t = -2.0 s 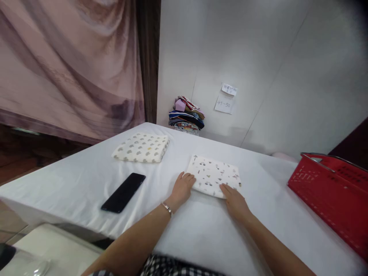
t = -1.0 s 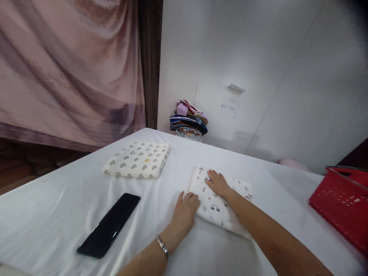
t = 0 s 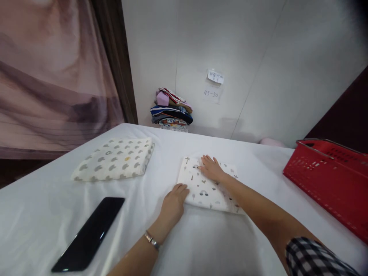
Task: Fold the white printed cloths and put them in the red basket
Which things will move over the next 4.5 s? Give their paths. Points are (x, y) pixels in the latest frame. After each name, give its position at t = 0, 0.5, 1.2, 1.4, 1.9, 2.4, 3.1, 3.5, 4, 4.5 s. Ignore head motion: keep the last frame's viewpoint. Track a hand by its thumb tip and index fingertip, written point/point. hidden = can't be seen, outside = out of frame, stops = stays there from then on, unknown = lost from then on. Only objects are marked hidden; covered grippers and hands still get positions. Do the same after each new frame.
white cloth with small colorful prints: (209, 182) (209, 182) (209, 182) (212, 183) (200, 189) (207, 191) (216, 193) (218, 192) (216, 188) (217, 187)
left hand: (179, 198)/(190, 191) (176, 199)/(189, 190) (178, 199)/(190, 191) (178, 199)/(191, 191) (161, 186)/(164, 172) (163, 184)/(161, 173) (169, 183)/(168, 179) (180, 170)/(177, 170) (184, 171)/(178, 165) (227, 224)/(226, 216)
right hand: (199, 168)/(200, 159) (207, 166)/(208, 158) (220, 167)/(222, 162) (220, 168)/(221, 162) (219, 175)/(221, 174) (228, 179)/(228, 177) (245, 189)/(239, 186) (246, 189)/(242, 186) (246, 190)/(242, 187) (249, 189)/(245, 185)

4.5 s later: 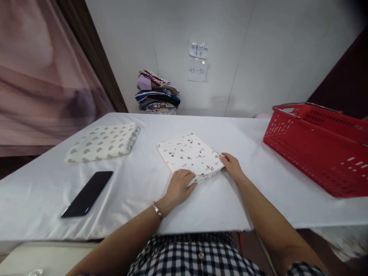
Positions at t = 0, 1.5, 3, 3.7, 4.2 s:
left hand: (195, 182)/(197, 177) (194, 184)/(195, 179) (193, 186)/(196, 179) (194, 186)/(196, 179) (197, 190)/(197, 174)
right hand: (221, 156)/(220, 154) (226, 162)/(219, 158) (220, 153)/(220, 156) (207, 161)/(206, 152) (203, 163)/(203, 155)

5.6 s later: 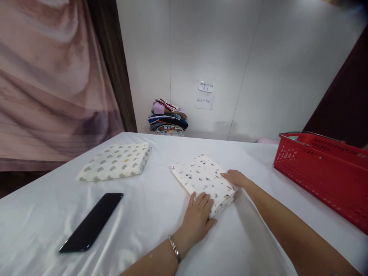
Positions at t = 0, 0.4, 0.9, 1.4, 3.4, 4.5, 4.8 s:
white cloth with small colorful prints: (204, 180) (204, 182) (207, 184) (208, 184) (203, 179) (212, 177) (211, 179)
left hand: (216, 221)/(216, 202) (205, 217)/(208, 205) (192, 195)/(191, 187) (191, 195)/(190, 187) (186, 158)/(180, 155) (216, 208)/(217, 192) (235, 201)/(234, 192)
right hand: (222, 174)/(226, 175) (222, 178)/(228, 182) (225, 181)/(227, 182) (227, 177)/(224, 184) (229, 182)/(225, 177) (232, 184)/(228, 180) (234, 183)/(231, 187)

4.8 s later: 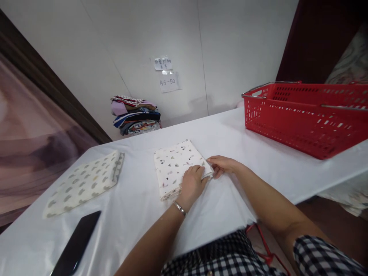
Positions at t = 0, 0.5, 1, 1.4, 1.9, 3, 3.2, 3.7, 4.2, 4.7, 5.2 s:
left hand: (207, 177)/(206, 170) (205, 174)/(206, 171) (203, 170)/(206, 168) (204, 170)/(207, 171) (209, 178)/(210, 173) (171, 180)/(170, 173) (171, 180)/(171, 173) (172, 182)/(171, 174) (172, 182)/(172, 174) (172, 182)/(172, 174) (170, 179)/(170, 173)
right hand: (206, 161)/(205, 165) (207, 167)/(212, 170) (210, 169)/(213, 170) (208, 170)/(212, 171) (212, 171)/(213, 172) (194, 149)/(197, 152) (195, 150)/(199, 153) (191, 144)/(195, 145) (188, 143)/(190, 140) (178, 150)/(180, 145) (189, 158)/(190, 152)

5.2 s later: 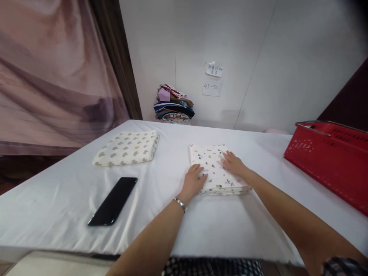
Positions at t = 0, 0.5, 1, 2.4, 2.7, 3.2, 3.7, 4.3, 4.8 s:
left hand: (205, 174)/(204, 168) (201, 172)/(192, 165) (194, 173)/(187, 164) (208, 187)/(209, 185) (209, 187)/(211, 185) (211, 186)/(212, 188) stops
right hand: (222, 162)/(222, 156) (239, 173)/(242, 166) (235, 177)/(236, 166) (227, 184)/(224, 188) (227, 184)/(224, 188) (225, 185)/(222, 187) stops

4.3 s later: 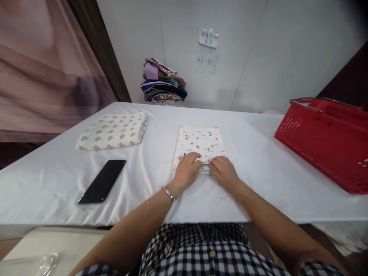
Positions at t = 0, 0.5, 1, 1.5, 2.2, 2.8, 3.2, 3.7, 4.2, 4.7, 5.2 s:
left hand: (199, 164)/(201, 166) (201, 165)/(201, 169) (201, 165)/(203, 168) (202, 166)/(203, 166) (201, 168)/(203, 171) (201, 167)/(203, 165) (195, 165)/(197, 165) (192, 164)/(192, 164) (196, 165)/(197, 166) (197, 168)/(200, 170) (198, 168)/(200, 172)
right hand: (212, 164)/(209, 166) (211, 164)/(209, 166) (210, 169)/(206, 165) (211, 165)/(208, 167) (211, 166)/(208, 168) (210, 168)/(207, 167) (211, 167)/(208, 169) (210, 167)/(207, 167) (207, 171)/(206, 167) (209, 165)/(207, 165) (209, 166)/(207, 165)

